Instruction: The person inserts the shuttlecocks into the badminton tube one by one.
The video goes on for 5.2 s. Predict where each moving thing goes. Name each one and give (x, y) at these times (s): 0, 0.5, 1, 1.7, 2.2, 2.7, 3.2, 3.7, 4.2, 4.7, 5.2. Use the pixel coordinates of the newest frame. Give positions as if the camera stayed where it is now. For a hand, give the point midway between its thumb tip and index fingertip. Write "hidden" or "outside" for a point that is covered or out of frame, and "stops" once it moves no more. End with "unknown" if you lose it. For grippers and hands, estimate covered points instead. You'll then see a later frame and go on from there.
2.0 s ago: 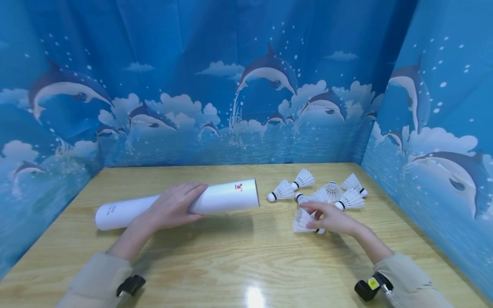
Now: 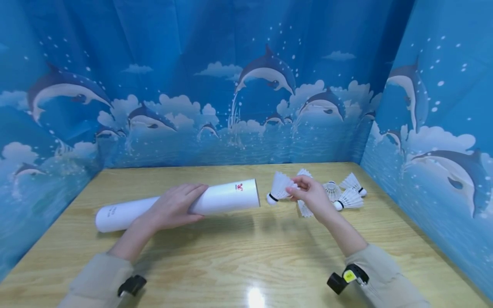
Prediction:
white shuttlecock: (280, 189) (266, 187) (262, 189) (259, 190) (257, 191) (257, 192) (258, 188) hidden hidden hidden hidden
right hand: (287, 187) (273, 188) (269, 191) (262, 193) (259, 194) (257, 194) (260, 191) (259, 192) (258, 194) (263, 188) (288, 186)

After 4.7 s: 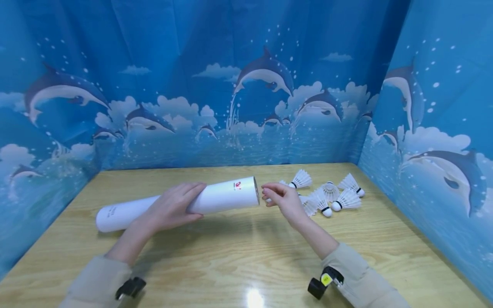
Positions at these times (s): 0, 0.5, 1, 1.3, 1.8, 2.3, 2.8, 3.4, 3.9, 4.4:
white shuttlecock: (307, 205) (307, 205) (307, 205) (307, 205) (302, 204) (308, 206) (307, 208) (297, 195) (278, 193) (264, 191)
right hand: (262, 188) (287, 187) (307, 194) (309, 198) (308, 198) (310, 199) (313, 202) (306, 191) (287, 186) (268, 188)

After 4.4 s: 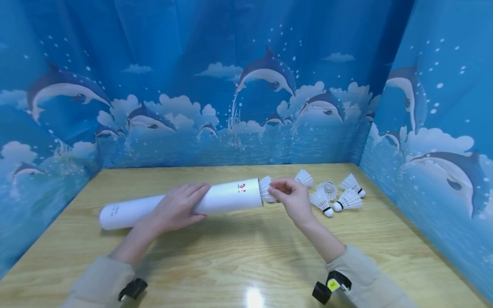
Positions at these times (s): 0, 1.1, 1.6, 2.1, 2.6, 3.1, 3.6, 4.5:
right hand: (270, 188) (266, 189) (267, 188) (262, 190) (261, 192) (262, 194) (292, 195) (348, 188)

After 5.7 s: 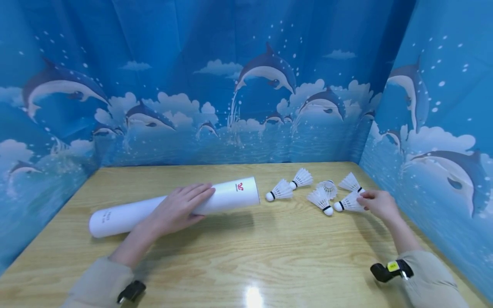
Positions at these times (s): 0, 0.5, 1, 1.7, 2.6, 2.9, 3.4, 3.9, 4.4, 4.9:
white shuttlecock: (350, 203) (346, 192) (323, 185) (282, 187) (262, 188) (261, 187) (259, 187) hidden hidden hidden
right hand: (359, 198) (357, 188) (335, 182) (294, 185) (268, 188) (268, 187) (262, 190) (260, 192) (261, 195) (290, 186)

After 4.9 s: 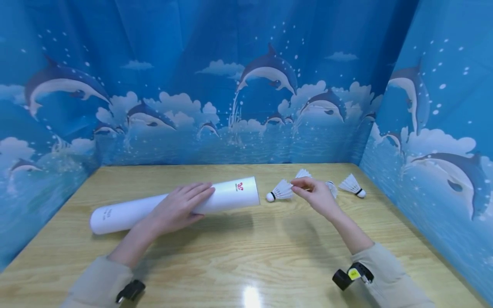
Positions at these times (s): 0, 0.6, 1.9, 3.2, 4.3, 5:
white shuttlecock: (322, 203) (322, 203) (333, 217) (294, 175) (266, 186) (264, 186)
right hand: (291, 186) (317, 186) (335, 206) (307, 179) (273, 191) (268, 192)

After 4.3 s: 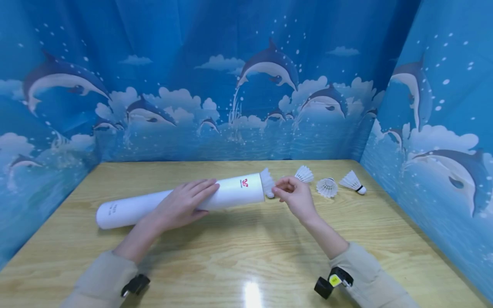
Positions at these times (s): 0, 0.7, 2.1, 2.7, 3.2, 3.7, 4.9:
white shuttlecock: (271, 194) (271, 194) (271, 194) (271, 194) (271, 194) (287, 186) (287, 188)
right hand: (273, 188) (269, 189) (262, 194) (278, 189) (295, 182) (290, 184) (290, 188)

